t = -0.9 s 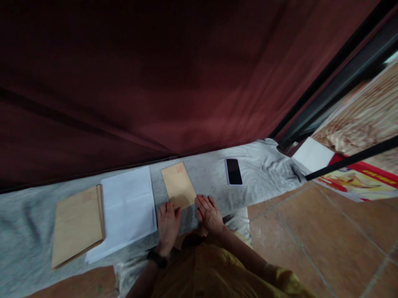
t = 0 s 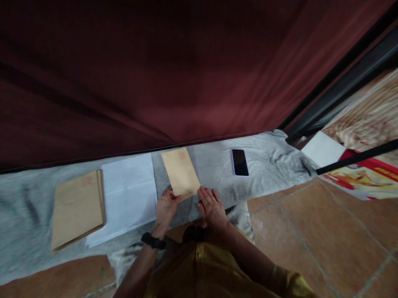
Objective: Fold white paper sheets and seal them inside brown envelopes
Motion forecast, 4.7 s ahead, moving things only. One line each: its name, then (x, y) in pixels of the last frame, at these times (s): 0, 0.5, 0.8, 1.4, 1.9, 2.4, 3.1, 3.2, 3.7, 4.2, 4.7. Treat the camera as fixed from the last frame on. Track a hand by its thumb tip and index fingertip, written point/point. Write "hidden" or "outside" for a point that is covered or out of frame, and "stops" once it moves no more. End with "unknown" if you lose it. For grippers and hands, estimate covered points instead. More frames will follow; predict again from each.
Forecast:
brown envelope: (180, 172) (181, 179) (181, 176) (184, 183) (184, 180) (187, 174) stops
left hand: (180, 196)/(176, 199) (188, 200)/(186, 198) (179, 192)/(184, 193) (179, 191)/(174, 192) (181, 194)/(180, 185) (183, 192)/(184, 180) (195, 217)/(194, 197) (196, 219)/(192, 198) (194, 222)/(185, 201) (199, 217)/(195, 199) (195, 215)/(194, 199)
right hand: (199, 204)/(198, 191) (195, 204)/(190, 192) (201, 193)/(193, 184) (206, 198)/(198, 192) (198, 204)/(191, 199) (197, 200)/(191, 195) (193, 214)/(190, 197) (194, 215)/(191, 198) (203, 211)/(201, 195) (198, 205)/(193, 192) (181, 181)/(177, 172)

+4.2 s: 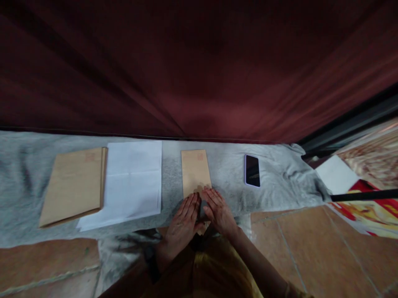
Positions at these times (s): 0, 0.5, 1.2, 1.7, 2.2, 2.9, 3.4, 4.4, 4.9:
left hand: (202, 220)/(201, 200) (198, 217)/(201, 200) (201, 216)/(200, 200) (202, 195)/(205, 182) (201, 194)/(203, 180) (195, 219)/(193, 201) (195, 217)/(203, 200) (203, 216)/(204, 199) (199, 219)/(196, 200)
right hand: (205, 208)/(201, 193) (189, 177)/(186, 167) (204, 205)/(200, 191) (203, 213)/(200, 200) (202, 211)/(200, 198) (209, 210)/(207, 196) (200, 215)/(199, 199) (211, 211)/(211, 195) (207, 212)/(206, 198)

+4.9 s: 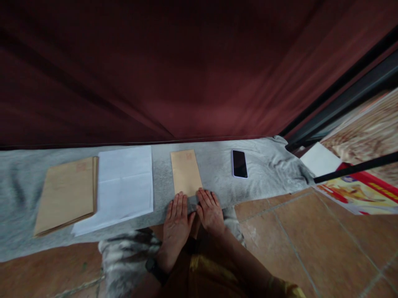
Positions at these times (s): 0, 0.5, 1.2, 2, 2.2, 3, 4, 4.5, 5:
brown envelope: (186, 172) (186, 172) (186, 172) (186, 172) (186, 172) (187, 171) (191, 174) (203, 170) (217, 168)
left hand: (191, 213)/(186, 196) (194, 211)/(188, 195) (191, 211)/(193, 195) (189, 213)/(180, 196) (196, 211)/(190, 196) (189, 200)/(193, 191) (185, 193)/(181, 197) (198, 189)/(194, 188) (203, 196)/(199, 194)
right hand: (198, 206)/(196, 193) (200, 205)/(199, 193) (199, 206)/(197, 192) (202, 204)/(200, 192) (204, 203)/(201, 192) (201, 191)/(201, 192) (203, 191)/(204, 192) (214, 189)/(214, 191) (226, 183)/(228, 185)

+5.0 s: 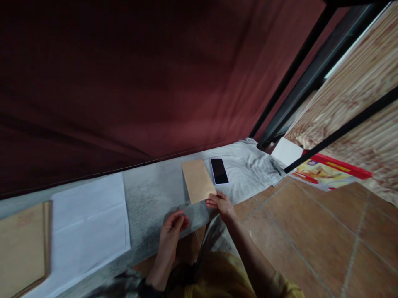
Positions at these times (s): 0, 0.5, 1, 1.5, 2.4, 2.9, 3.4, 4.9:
stack of brown envelopes: (21, 250) (21, 250) (21, 250) (21, 250) (11, 258) outside outside hidden
white paper sheet: (84, 230) (84, 230) (84, 230) (84, 230) (84, 230) (62, 244) (54, 248) (54, 248)
left hand: (185, 215)/(183, 213) (179, 222)/(179, 219) (117, 242)/(109, 232) (16, 286)/outside outside unknown
right hand: (208, 195)/(211, 196) (213, 196)/(216, 198) (200, 207)/(202, 208) (147, 231)/(145, 225) (123, 220)/(119, 216) (98, 233)/(90, 230) (106, 228)/(104, 223) (112, 233)/(109, 235)

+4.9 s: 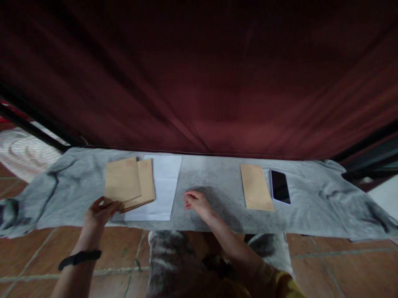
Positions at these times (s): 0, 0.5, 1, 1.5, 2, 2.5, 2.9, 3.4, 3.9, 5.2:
white paper sheet: (160, 188) (159, 188) (157, 185) (157, 186) (159, 187) (159, 187) (159, 185) (159, 180) (209, 187) (230, 218)
right hand: (185, 196)/(183, 196) (176, 189)/(173, 186) (172, 183)/(170, 177) (171, 190)/(173, 177) (174, 187)/(175, 178) (176, 190)/(172, 182) (171, 187)/(171, 180) (174, 184)/(170, 186) (228, 190)/(227, 189) (218, 209)/(210, 201)

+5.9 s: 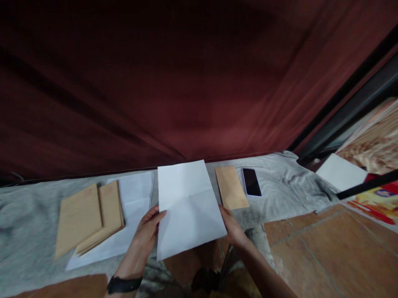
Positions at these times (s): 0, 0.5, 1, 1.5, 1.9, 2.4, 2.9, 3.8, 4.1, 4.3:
white paper sheet: (188, 208) (182, 184) (185, 200) (190, 213) (189, 209) (189, 210) (189, 210) (187, 193) (187, 194) (189, 210)
left hand: (168, 212)/(164, 208) (166, 199)/(163, 195) (157, 204)/(165, 197) (159, 220)/(172, 206) (200, 210)/(203, 198) (176, 221)/(178, 209) (167, 233)/(177, 225) (169, 205)/(169, 210) (171, 204)/(171, 207) (172, 230)/(177, 225)
right hand: (216, 204)/(210, 208) (209, 181)/(208, 177) (209, 193)/(207, 188) (212, 237)/(203, 225) (214, 234)/(201, 224) (218, 234)/(204, 221) (212, 225)/(207, 221) (206, 190)/(208, 194) (207, 191)/(208, 194) (209, 217)/(205, 214)

